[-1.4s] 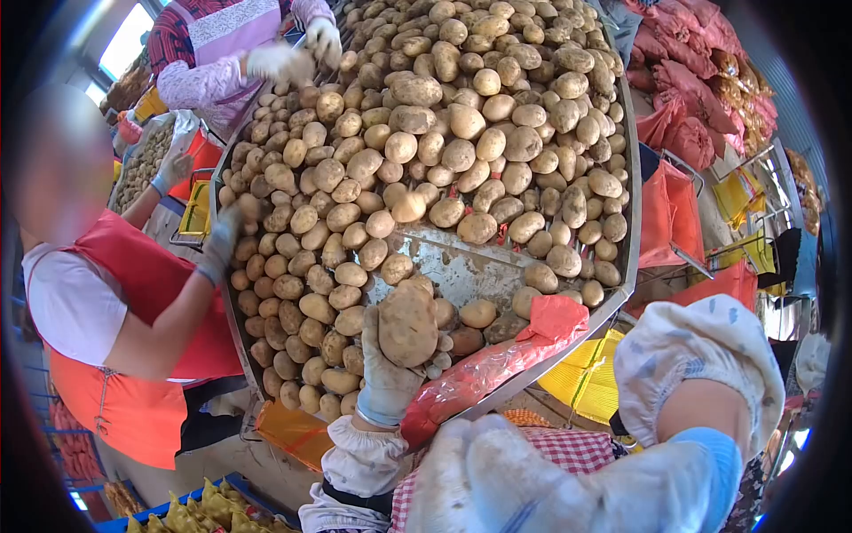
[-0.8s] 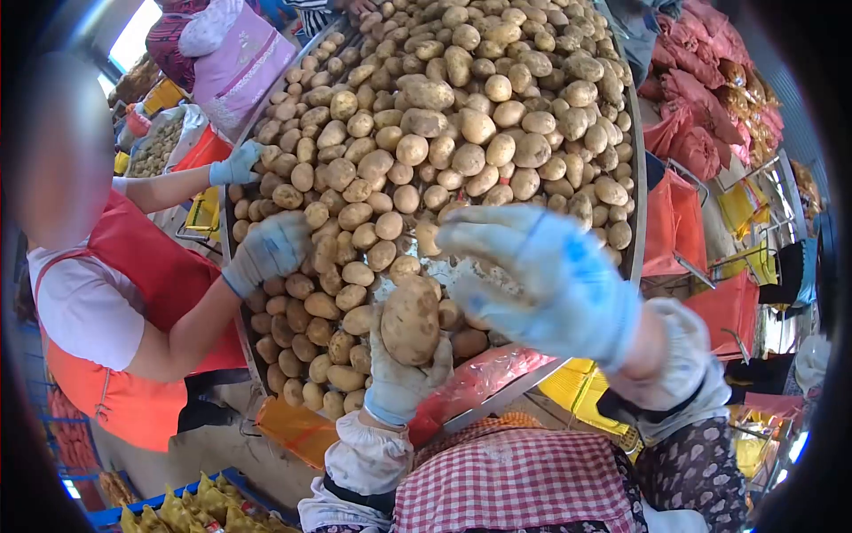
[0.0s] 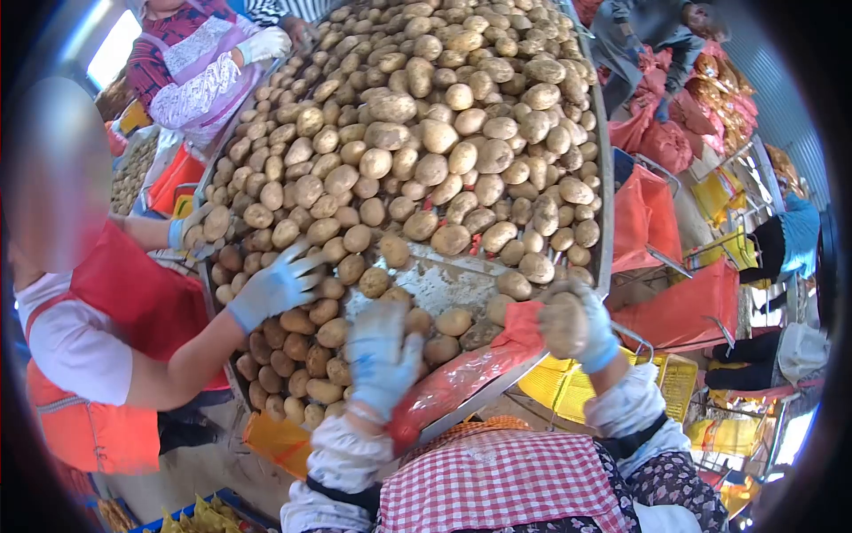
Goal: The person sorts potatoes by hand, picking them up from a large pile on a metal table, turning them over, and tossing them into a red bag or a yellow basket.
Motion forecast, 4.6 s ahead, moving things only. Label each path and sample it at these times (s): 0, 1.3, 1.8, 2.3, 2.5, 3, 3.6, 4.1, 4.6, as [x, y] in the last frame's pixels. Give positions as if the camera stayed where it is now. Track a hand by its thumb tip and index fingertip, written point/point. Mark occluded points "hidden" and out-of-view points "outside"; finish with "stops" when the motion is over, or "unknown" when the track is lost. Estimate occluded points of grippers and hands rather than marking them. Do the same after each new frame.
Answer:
handful of small potatoes: hidden hidden hidden hidden hidden hidden [555, 298] [614, 301] [674, 254]
round potato: hidden hidden hidden hidden hidden [444, 269] [535, 277] [606, 294] hidden
left hand: [413, 344]/[398, 317] [376, 332]/[361, 297] [476, 295]/[473, 265] [507, 260]/[509, 246] [505, 263]/[504, 248] [438, 261]/[455, 254] [521, 275]/[519, 246] [377, 339]/[360, 303] [371, 345]/[344, 310]
right hand: [576, 281]/[560, 291] [502, 217]/[511, 195] [498, 219]/[509, 198] [557, 243]/[562, 246] [546, 239]/[539, 237] [548, 245]/[550, 230] [571, 258]/[529, 263] [638, 277]/[614, 274] [697, 251]/[680, 246]

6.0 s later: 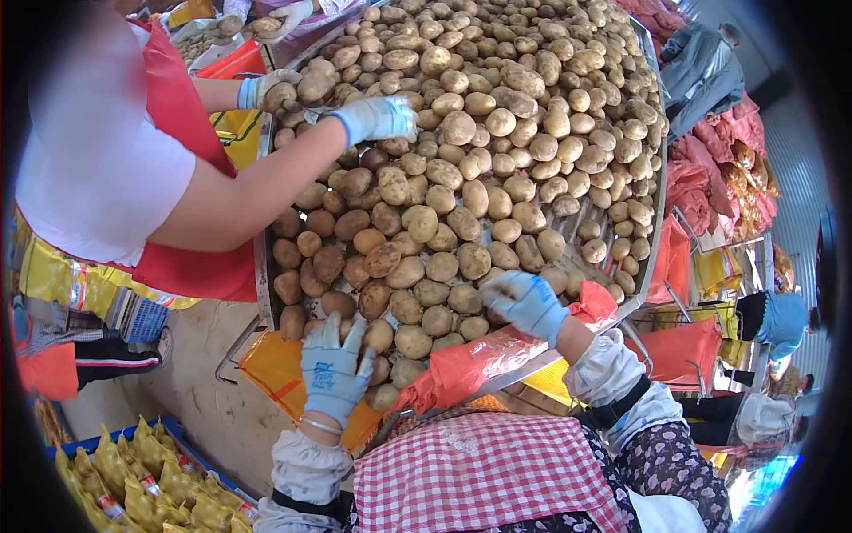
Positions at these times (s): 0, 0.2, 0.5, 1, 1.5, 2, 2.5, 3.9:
handful of potatoes: hidden hidden hidden hidden hidden [575, 252] hidden [642, 300]
left hand: [374, 355]/[363, 321] [379, 339]/[364, 307] [376, 366]/[363, 339] [377, 343]/[365, 312] [396, 339]/[387, 329] [428, 319]/[424, 272] [447, 328]/[454, 289] [646, 296]/[645, 264]
right hand: [485, 295]/[482, 290] [458, 327]/[456, 316] [455, 329]/[458, 316] [543, 239]/[518, 242] [464, 334]/[468, 327] [585, 240]/[559, 239] [502, 301]/[503, 281] [647, 296]/[628, 289]

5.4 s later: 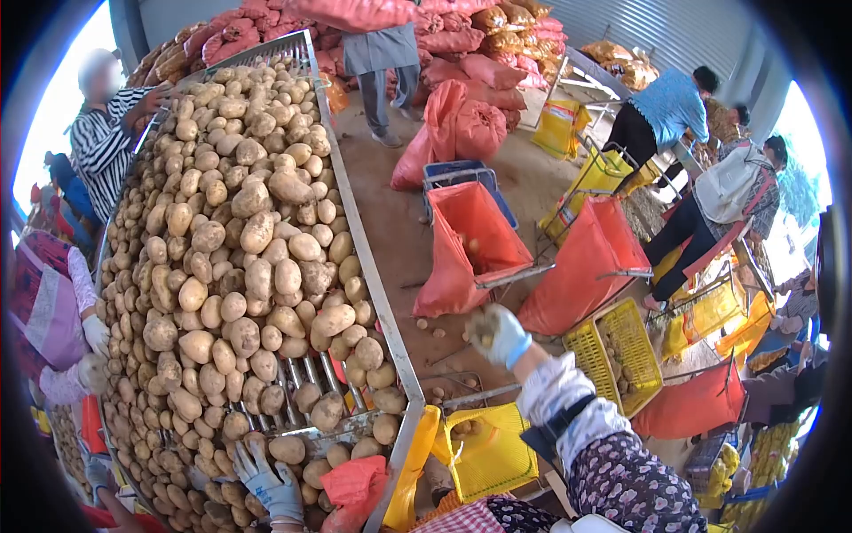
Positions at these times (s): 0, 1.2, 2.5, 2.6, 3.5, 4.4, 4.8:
oval potato: hidden hidden [270, 487] [276, 485] [232, 512] hidden hidden
pair of muddy potatoes: hidden hidden hidden hidden hidden [258, 461] [278, 477]
left hand: [279, 465]/[251, 440] outside/[231, 526] [251, 525]/[217, 505] outside/[230, 516] [234, 527]/[244, 504] [218, 473]/[199, 456] [235, 520]/[207, 500]
right hand: [493, 297]/[480, 307] [280, 489]/[264, 467] [260, 492]/[266, 471] [256, 479]/[270, 468] [240, 491]/[241, 487] [251, 440]/[244, 450] [266, 449]/[253, 460]

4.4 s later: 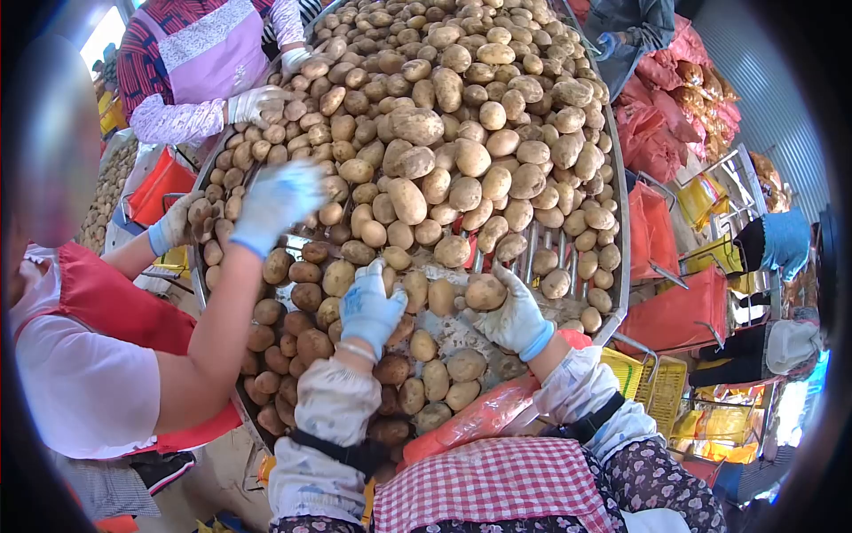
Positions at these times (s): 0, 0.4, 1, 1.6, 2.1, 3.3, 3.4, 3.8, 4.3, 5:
pair of muddy potatoes: [485, 293] [495, 320] [492, 336] [498, 370] [537, 351] hidden hidden hidden hidden hidden
pair of small potatoes: hidden hidden hidden hidden hidden hidden hidden hidden [387, 293] [406, 311]
left hand: [402, 290]/[384, 260] [400, 354]/[376, 315] [337, 340]/[377, 332] [377, 403]/[360, 373] [397, 419]/[385, 389] [266, 470]/[276, 445] [285, 460]/[280, 437] [370, 418]/[353, 388] [415, 395]/[398, 362] [353, 387]/[348, 365]
right hand: [497, 269]/[473, 276] [506, 285]/[476, 291] [506, 289]/[456, 308] [513, 321]/[467, 342] [578, 308]/[526, 308] [420, 366]/[406, 344] [431, 366]/[412, 346] [386, 318]/[387, 301] [385, 319]/[379, 292] [421, 308]/[407, 282]

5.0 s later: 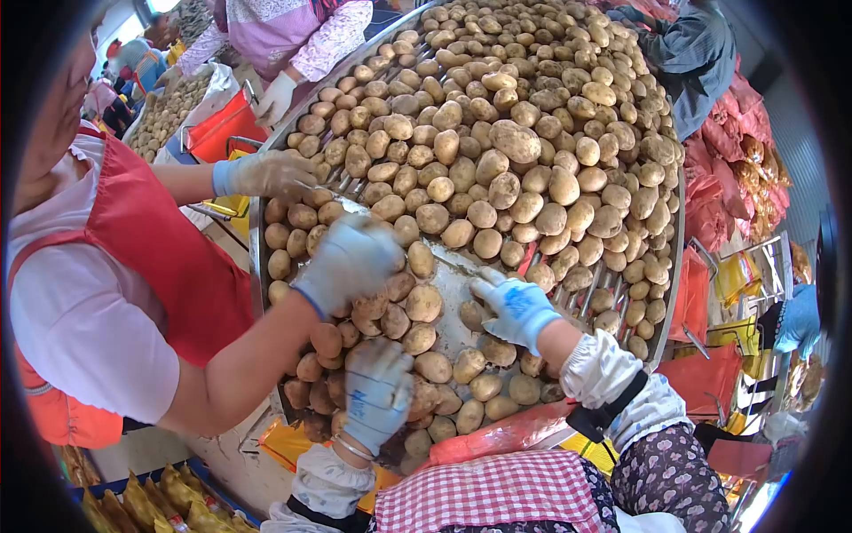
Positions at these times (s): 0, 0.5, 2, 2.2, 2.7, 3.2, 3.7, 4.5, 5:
pair of small potatoes: [475, 314] [574, 348] [593, 403] [600, 408] [668, 407] hidden hidden hidden hidden
oblong potato: hidden hidden [508, 383] [552, 394] [659, 391] hidden hidden hidden hidden
knobbly muddy potato: hidden hidden hidden [415, 401] [415, 401] [415, 401] [415, 401] [432, 379] hidden
left hand: [409, 377]/[411, 354] [433, 376]/[434, 352] [493, 379]/[513, 360] [550, 384]/[557, 373] [610, 402]/[609, 381] [422, 459]/[380, 444] [388, 454]/[365, 424] [401, 450]/[386, 423] [376, 434]/[368, 400]
right hand: [491, 316]/[483, 287] [590, 313]/[566, 321] [613, 369]/[582, 374] [625, 371]/[590, 376] [686, 396]/[667, 395] [735, 297]/[722, 287] [474, 427]/[465, 410] [437, 377]/[422, 370] [410, 431]/[391, 396]

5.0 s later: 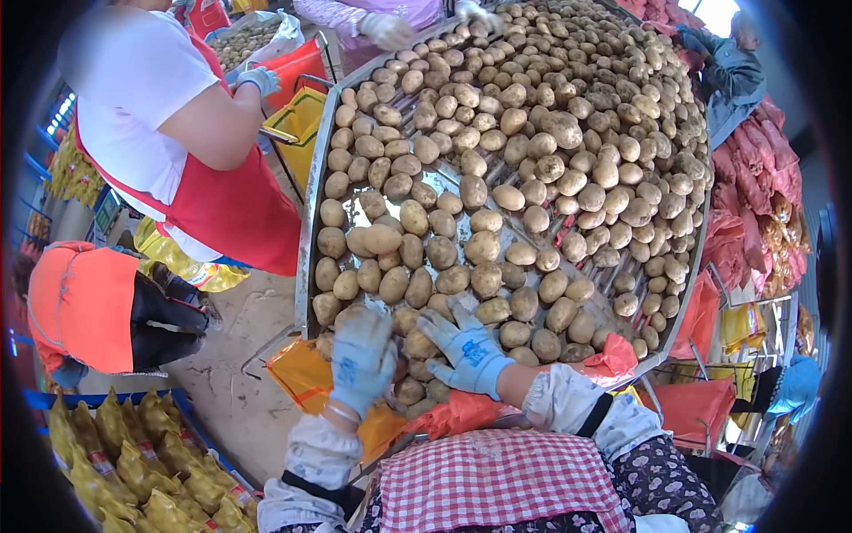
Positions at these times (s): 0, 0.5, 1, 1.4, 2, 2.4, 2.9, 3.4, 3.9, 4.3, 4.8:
handful of round potatoes: hidden hidden hidden hidden hidden hidden [506, 253] [541, 267] [528, 277] [537, 283] [545, 286]
left hand: [402, 357]/[400, 322] [390, 296]/[377, 270] [403, 268]/[376, 258] [468, 311]/[464, 271] [456, 264]/[458, 257] [394, 239]/[391, 213] [493, 205]/[476, 168] [425, 201]/[415, 179] [497, 234]/[506, 210] [389, 211]/[377, 191] [410, 215]/[414, 194]
right hand: [436, 360]/[427, 318] [427, 373]/[410, 346] [495, 334]/[493, 304] [527, 306]/[507, 295] [505, 270]/[503, 249] [458, 237]/[460, 217] [524, 225]/[487, 232] [576, 244]/[529, 246] [562, 244]/[516, 242] [572, 249]/[533, 242] [586, 263]/[545, 251]

